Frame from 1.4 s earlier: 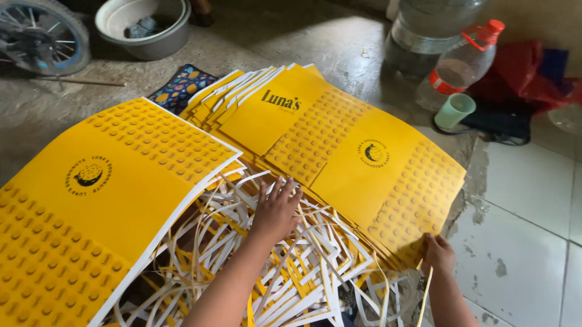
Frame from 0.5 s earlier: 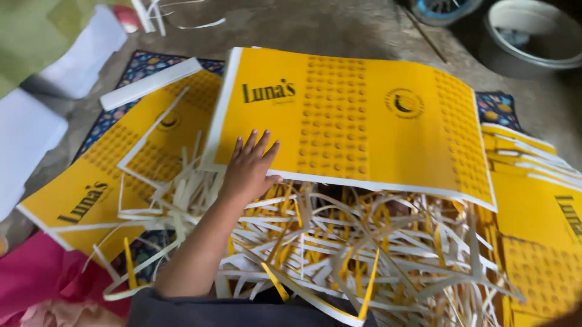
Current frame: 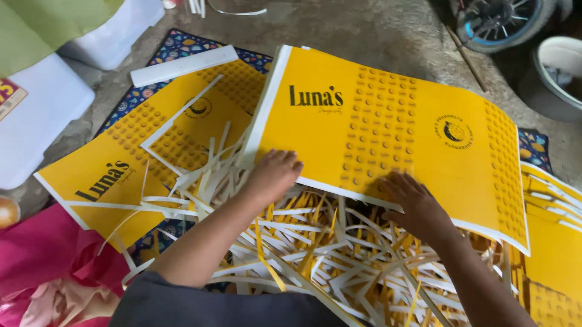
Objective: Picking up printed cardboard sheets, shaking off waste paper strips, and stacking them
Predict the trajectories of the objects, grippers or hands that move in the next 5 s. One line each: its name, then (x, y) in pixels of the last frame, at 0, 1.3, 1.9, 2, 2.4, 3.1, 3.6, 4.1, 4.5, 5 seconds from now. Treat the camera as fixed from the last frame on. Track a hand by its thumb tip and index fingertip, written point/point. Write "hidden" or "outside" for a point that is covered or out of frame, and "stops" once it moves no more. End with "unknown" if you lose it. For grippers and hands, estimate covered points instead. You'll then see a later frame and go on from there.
yellow printed cardboard sheet: (391, 132) (393, 136) (411, 94) (405, 85) (409, 145) (410, 153) (408, 152) (411, 157) (411, 160) (408, 154)
left hand: (292, 178)/(300, 166) (298, 159)/(299, 163) (344, 98)/(344, 108) (358, 100)/(354, 117) (366, 279)/(378, 261) (269, 123)/(263, 119) (274, 124)/(262, 120) (263, 132)/(254, 122) (294, 157)/(278, 143) (297, 181)/(284, 161)
right hand: (382, 218)/(384, 185) (397, 214)/(394, 187) (481, 156)/(475, 145) (522, 151)/(510, 138) (471, 210)/(465, 194) (342, 157)/(339, 141) (321, 153)/(324, 129) (320, 148)/(326, 127) (323, 144)/(328, 126) (328, 142)/(330, 126)

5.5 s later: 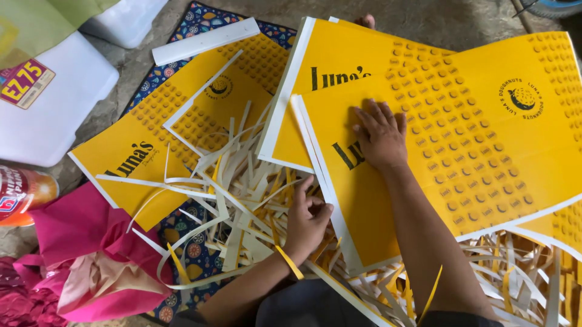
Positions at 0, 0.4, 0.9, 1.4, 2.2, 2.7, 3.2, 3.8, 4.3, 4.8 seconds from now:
yellow printed cardboard sheet: (446, 145) (451, 149) (450, 144) (448, 136) (451, 136) (447, 144) (448, 137) (454, 138) stops
long white waste paper strip: (320, 177) (310, 177) (317, 159) (309, 155) (311, 158) (400, 216) (388, 214) (376, 210) stops
left hand: (329, 206)/(311, 179) (321, 205)/(301, 176) (321, 191)/(295, 161) (314, 197)/(299, 175) (306, 193)/(290, 174) (376, 154)/(378, 125) (373, 154)/(376, 125) (378, 150)/(382, 122) stops
right hand: (354, 125)/(356, 109) (356, 122)/(359, 107) (391, 150)/(387, 136) (378, 158)/(383, 136) (397, 158)/(399, 148) (371, 212)/(359, 223) (367, 212)/(357, 224) (315, 209)/(312, 223) stops

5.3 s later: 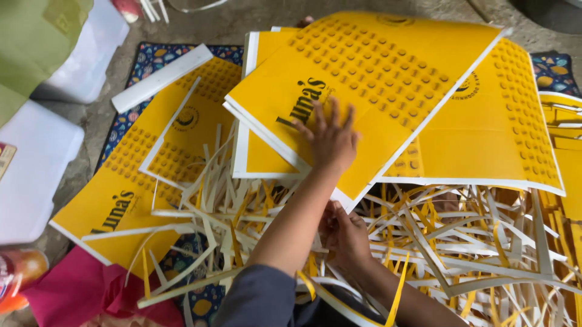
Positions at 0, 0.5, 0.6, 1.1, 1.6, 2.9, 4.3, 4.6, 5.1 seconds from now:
yellow printed cardboard sheet: (373, 82) (370, 86) (373, 84) (391, 97) (402, 142) (401, 147) (348, 134) (325, 125) (323, 117)
long white waste paper strip: (364, 189) (364, 189) (366, 188) (365, 185) (377, 218) (394, 230) (383, 252) (353, 238) (357, 244)
left hand: (358, 136)/(350, 109) (380, 147)/(369, 116) (380, 148)/(369, 116) (347, 180)/(353, 142) (366, 139)/(354, 108) (429, 155)/(417, 120) (463, 170)/(452, 130) (410, 163)/(408, 125) (434, 151)/(408, 112)
right hand: (334, 200)/(331, 215) (345, 198)/(338, 206) (343, 200)/(337, 209) (389, 206)/(375, 218) (349, 213)/(346, 225) (385, 223)/(375, 227) (402, 252)/(393, 261) (440, 262)/(418, 261) (407, 250)/(402, 259)

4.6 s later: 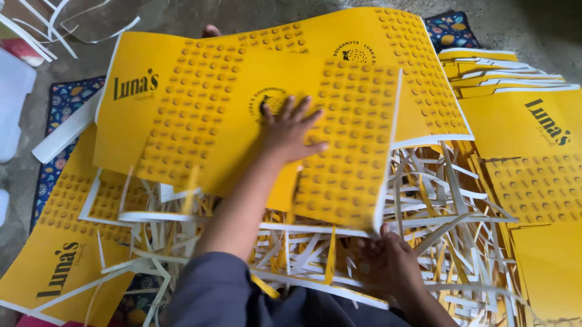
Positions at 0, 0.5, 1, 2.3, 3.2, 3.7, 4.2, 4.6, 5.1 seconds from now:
yellow printed cardboard sheet: (246, 127) (238, 120) (243, 112) (264, 119) (272, 117) (242, 111) (241, 114) (248, 106) (342, 124)
long white waste paper strip: (300, 228) (305, 232) (299, 242) (291, 234) (290, 250) (291, 257) (239, 239) (239, 239) hidden
left hand: (328, 145)/(322, 109) (344, 129)/(318, 97) (343, 139)/(325, 102) (340, 137)/(327, 112) (337, 153)/(328, 119) (342, 120)/(319, 93) (309, 249)/(330, 206) (331, 217)/(340, 206) (393, 287)/(409, 258)
right hand: (382, 228)/(365, 233) (351, 225)/(348, 235) (358, 228)/(346, 228) (343, 197)/(344, 211) (389, 184)/(383, 197) (390, 204)/(394, 203) (437, 229)/(446, 220) (399, 236)/(386, 209) (500, 251)/(506, 237)

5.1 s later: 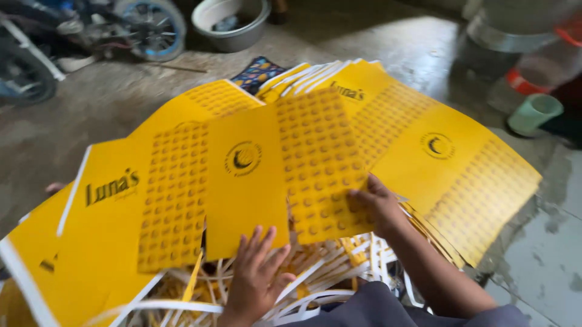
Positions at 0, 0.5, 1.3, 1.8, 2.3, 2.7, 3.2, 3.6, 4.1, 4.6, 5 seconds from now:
yellow printed cardboard sheet: (218, 182) (408, 127) (200, 230) stops
yellow printed cardboard sheet: (186, 109) (186, 109) (186, 109) (186, 109) (186, 109) (147, 188) (149, 191) (154, 192) (141, 191) (144, 190) (132, 183)
left hand: (294, 278)/(289, 248) (281, 250)/(276, 223) (241, 237)/(233, 226) (162, 294)/(142, 274) (162, 291)/(159, 268) (128, 273)/(135, 264) (139, 283)/(144, 277) (152, 285)/(145, 277) (125, 267)/(121, 264) (96, 269)/(94, 273) (49, 242)/(50, 247)
right hand: (351, 195)/(350, 183) (477, 206)/(487, 200) (462, 210)/(462, 201) (339, 168)/(331, 159) (229, 220)/(213, 204) (220, 205)/(208, 198) (214, 211)/(216, 207) (222, 210)/(210, 200) (197, 190)/(194, 186) (248, 168)/(235, 155) (239, 164)/(228, 150)

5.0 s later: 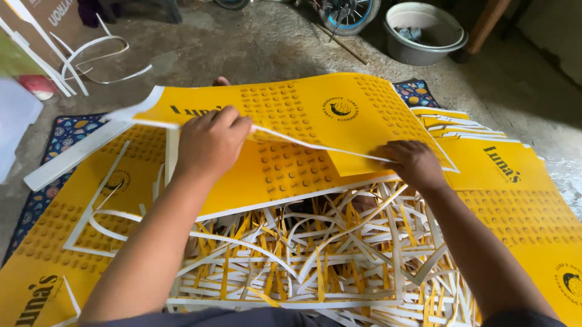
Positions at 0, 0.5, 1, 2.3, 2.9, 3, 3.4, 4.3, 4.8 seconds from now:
yellow printed cardboard sheet: (291, 118) (336, 130) (348, 156) (335, 153) (337, 152) (338, 153) (336, 150) (336, 156) (335, 157)
long white waste paper strip: hidden hidden hidden (249, 207) (242, 204) (243, 204) (241, 209) (260, 232) (260, 228)
left hand: (245, 125)/(242, 129) (297, 194)/(300, 195) (249, 152)/(243, 136) (204, 149)/(196, 141) (225, 173)/(208, 160) (229, 177)/(211, 164) (222, 192)/(206, 185) (228, 214)/(233, 214) (252, 219)/(246, 216)
right hand: (380, 163)/(381, 146) (446, 152)/(437, 141) (407, 159)/(399, 143) (262, 170)/(258, 146) (263, 162)/(262, 140) (263, 162)/(262, 140) (263, 169)/(259, 146) (267, 181)/(260, 156) (267, 180)/(259, 158)

